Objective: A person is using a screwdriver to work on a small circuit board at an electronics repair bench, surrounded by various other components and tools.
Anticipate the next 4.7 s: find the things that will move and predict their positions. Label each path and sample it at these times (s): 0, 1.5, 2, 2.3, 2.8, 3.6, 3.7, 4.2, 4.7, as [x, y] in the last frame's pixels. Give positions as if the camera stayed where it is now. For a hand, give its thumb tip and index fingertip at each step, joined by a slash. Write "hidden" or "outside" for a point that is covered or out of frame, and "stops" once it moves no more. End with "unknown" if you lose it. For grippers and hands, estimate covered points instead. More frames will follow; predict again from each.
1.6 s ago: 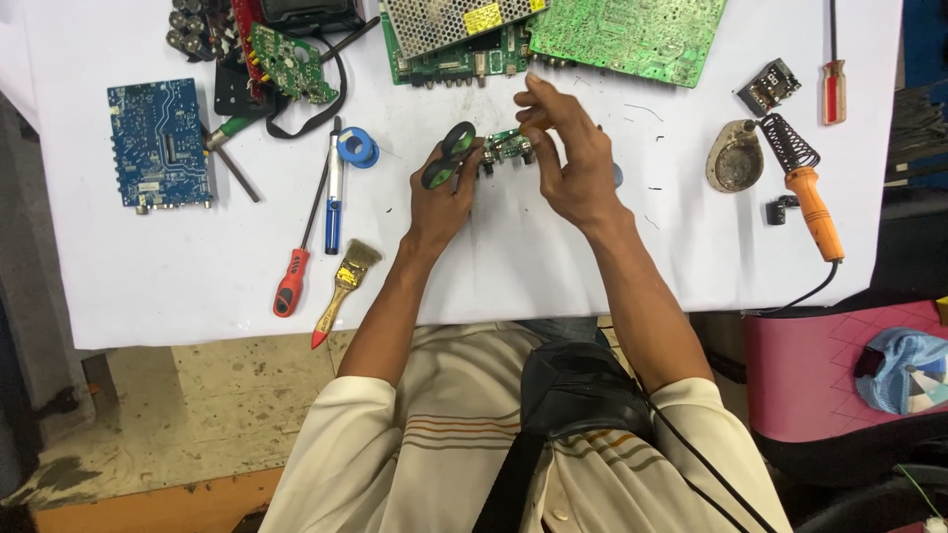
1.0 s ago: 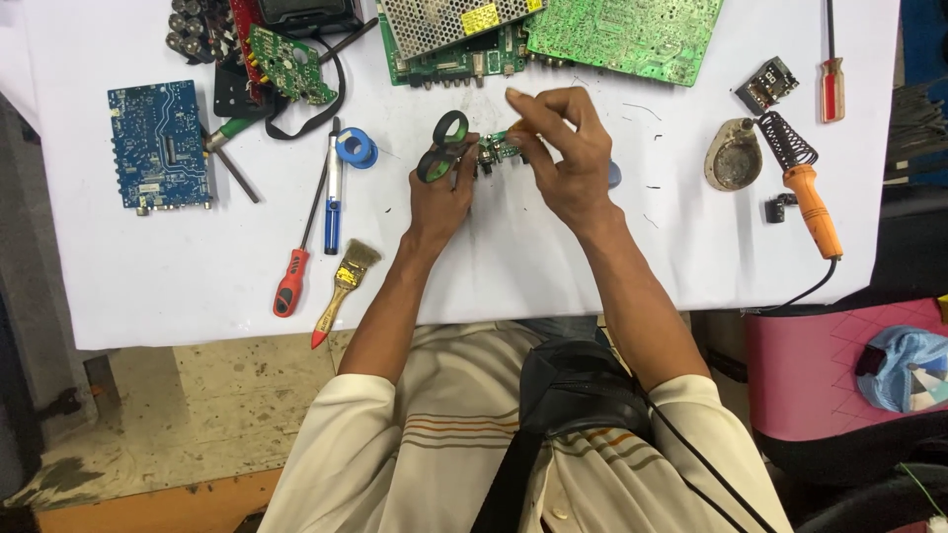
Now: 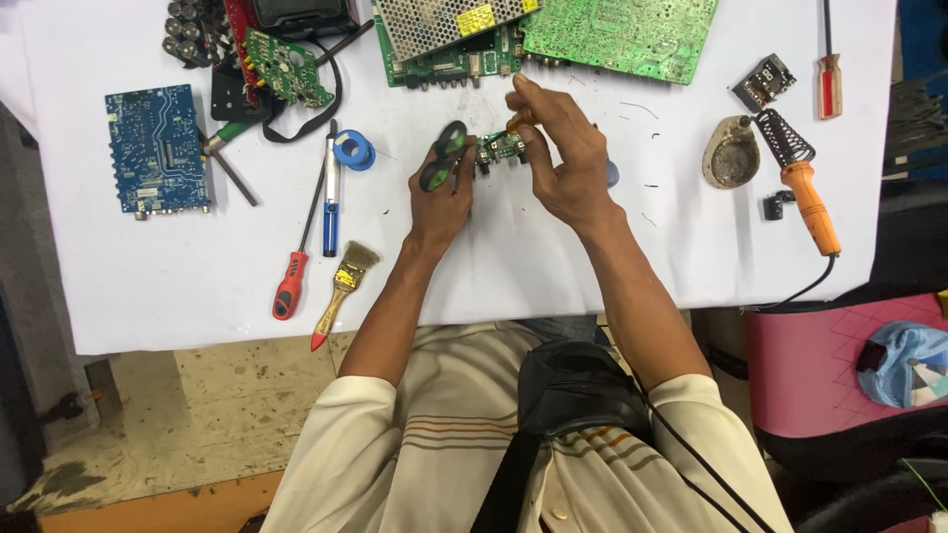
green and black scissors: [444, 157] [479, 147] [482, 154] [476, 152] [479, 156] [479, 165] [488, 159] stops
orange-handled screwdriver: [518, 123] [561, 121] [554, 127] [556, 129] [556, 125] [575, 124] [577, 126] [584, 127] [584, 123]
small narrow green circuit board: [493, 148] [509, 145] [509, 144] [507, 145] [509, 144] [508, 146] [512, 144] [517, 142] [507, 145]
left hand: [470, 154]/[471, 140] [499, 152]/[501, 139] [501, 155]/[504, 140] [498, 154]/[501, 139] [504, 158]/[504, 141] [505, 158]/[507, 141] [507, 157]/[510, 141] stops
right hand: [529, 121]/[522, 83] [565, 116]/[570, 81] [556, 116]/[564, 84] [553, 119]/[565, 90] [570, 123]/[573, 75] [591, 122]/[591, 74] [593, 120]/[597, 73] [591, 114]/[602, 82] [601, 118]/[609, 73]

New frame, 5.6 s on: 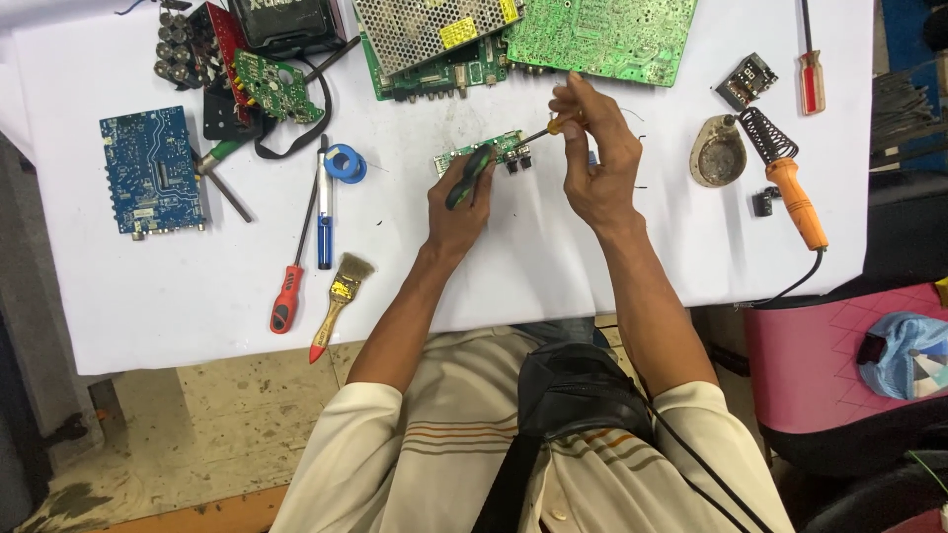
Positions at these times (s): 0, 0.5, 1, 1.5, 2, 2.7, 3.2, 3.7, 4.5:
orange-handled screwdriver: [554, 127] [551, 133] [541, 135] [540, 136] [539, 135] [535, 135] [530, 142] stops
right hand: [575, 120]/[574, 79] [563, 121]/[578, 87] [557, 129]/[553, 93] [557, 128]/[559, 91] [555, 132]/[550, 92] [548, 128]/[551, 85] [542, 131]/[545, 98] [536, 142]/[530, 106] [538, 147]/[531, 121]

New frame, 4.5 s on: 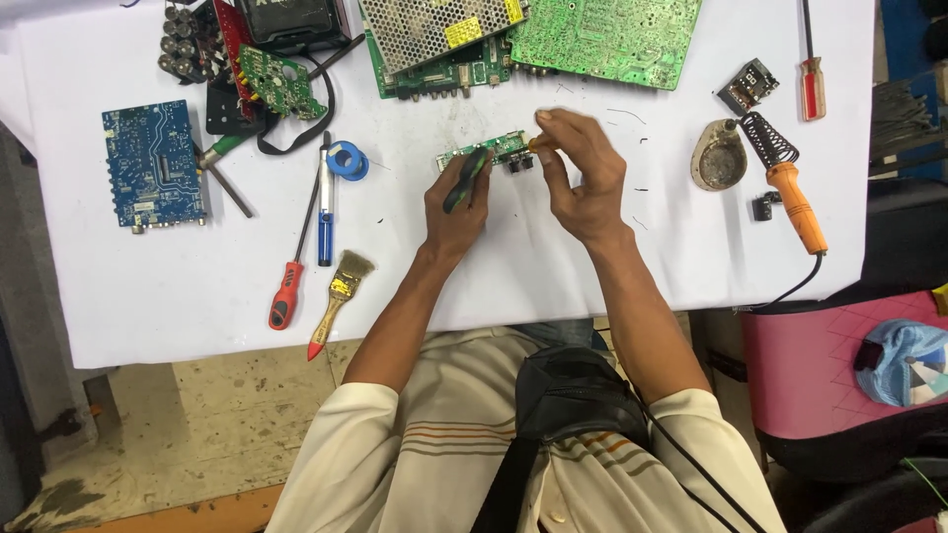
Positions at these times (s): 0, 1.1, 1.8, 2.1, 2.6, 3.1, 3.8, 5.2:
green and black scissors: [465, 179] [443, 178] [422, 190] [401, 179] [402, 172] [403, 173] [404, 166] [406, 175]
orange-handled screwdriver: [535, 147] [528, 150] [513, 147] [510, 145] [506, 141] [506, 139] stops
left hand: [485, 166]/[490, 155] [472, 167]/[476, 155] [449, 173]/[450, 159] [434, 168]/[433, 157] stops
right hand: [540, 146]/[534, 120] [540, 142]/[545, 102] [522, 148]/[521, 114] [520, 147]/[515, 110] [514, 137]/[505, 101] [516, 135]/[516, 93] [518, 132]/[516, 91] [515, 133]/[508, 90]

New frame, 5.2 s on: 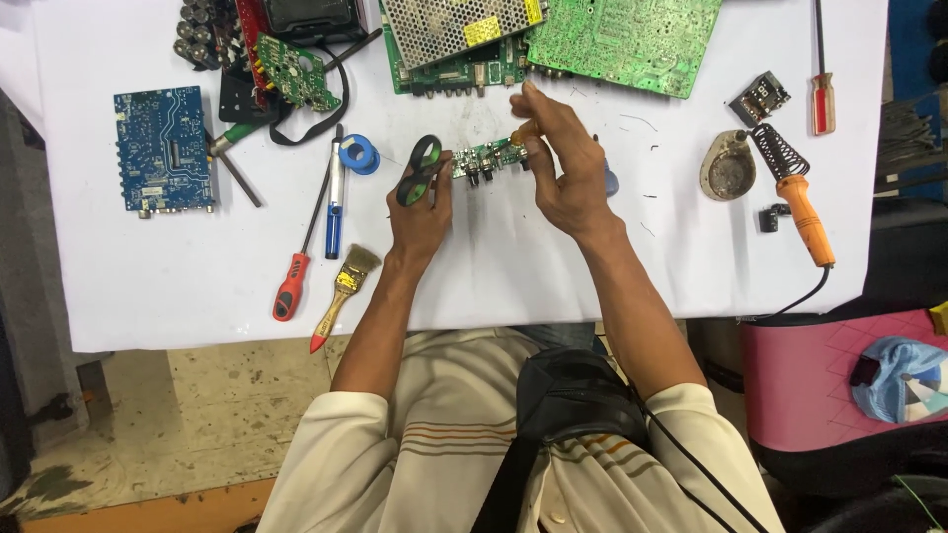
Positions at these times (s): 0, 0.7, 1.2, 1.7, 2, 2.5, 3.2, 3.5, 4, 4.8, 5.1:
green and black scissors: [419, 172] [415, 180] [452, 164] [455, 161] [459, 161] [464, 151] [462, 165] [464, 173] [457, 168] [485, 158] [484, 149]
orange-handled screwdriver: [521, 135] [522, 135] [561, 136] [548, 135] [546, 129] [545, 133] [547, 130] [549, 130] [547, 134] [569, 129] [565, 131]
small narrow green circuit board: [489, 157] [486, 158] [503, 152] [503, 151] [504, 151] [505, 152] [506, 151] [508, 150] [507, 150] [516, 148] [516, 148]
left hand: [446, 169]/[447, 155] [445, 175]/[445, 160] [476, 164]/[477, 146] [479, 162]/[478, 145] [480, 162]/[483, 145] [486, 158]/[491, 144] [484, 164]/[485, 147] [485, 164]/[488, 151] [483, 161]/[485, 149] [506, 158]/[508, 150] [505, 155]/[509, 143]
right hand: [534, 134]/[531, 90] [531, 135]/[533, 87] [570, 131]/[596, 87] [543, 128]/[554, 94] [546, 128]/[557, 84] [542, 129]/[554, 97] [542, 126]/[563, 81] [559, 127]/[561, 83] [544, 134]/[556, 94] [574, 122]/[587, 85] [577, 121]/[581, 85]

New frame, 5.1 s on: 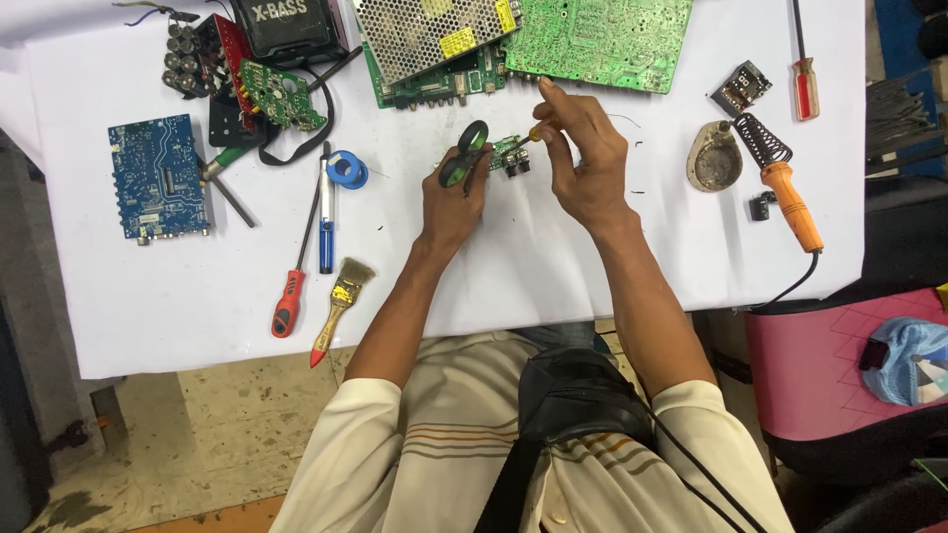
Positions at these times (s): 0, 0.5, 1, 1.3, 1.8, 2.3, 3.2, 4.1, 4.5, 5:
green and black scissors: [465, 155] [460, 152] [468, 168] [469, 170] [475, 167] [471, 171] [473, 166] [478, 168] [478, 172] [472, 167]
orange-handled screwdriver: [538, 133] [537, 130] [536, 136] [537, 134] [546, 129] [542, 130] [543, 129] [551, 130] stops
right hand: [549, 122]/[548, 87] [547, 117]/[551, 76] [534, 125]/[541, 96] [538, 129]/[545, 87] [550, 123]/[559, 76] [533, 130]/[555, 83] [546, 132]/[543, 91] [557, 125]/[561, 91] [560, 116]/[573, 76] [569, 123]/[577, 83]

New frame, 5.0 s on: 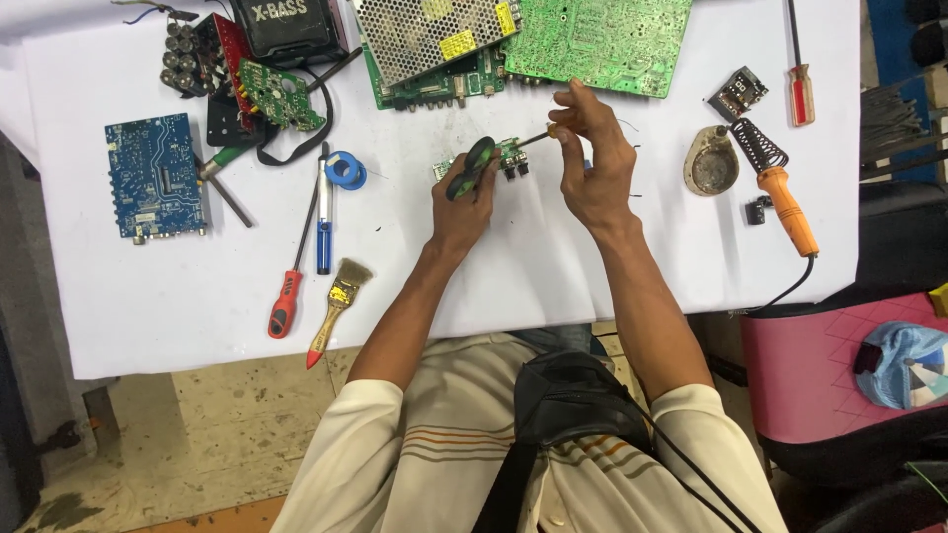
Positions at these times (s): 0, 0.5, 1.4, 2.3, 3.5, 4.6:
green and black scissors: [471, 169] [464, 166] [458, 178] [459, 174] [442, 177] [433, 176]
orange-handled screwdriver: [555, 130] [550, 122] [526, 142] [525, 139] [522, 138] [514, 136]
left hand: [491, 165]/[493, 150] [486, 165]/[487, 149] [477, 171]/[480, 158] [478, 170]/[483, 157] [463, 175]/[465, 159] [457, 174]/[456, 158]
right hand: [568, 126]/[577, 87] [562, 111]/[578, 70] [540, 134]/[538, 105] [520, 130]/[525, 109] [526, 130]/[532, 100] [526, 131]/[521, 88]

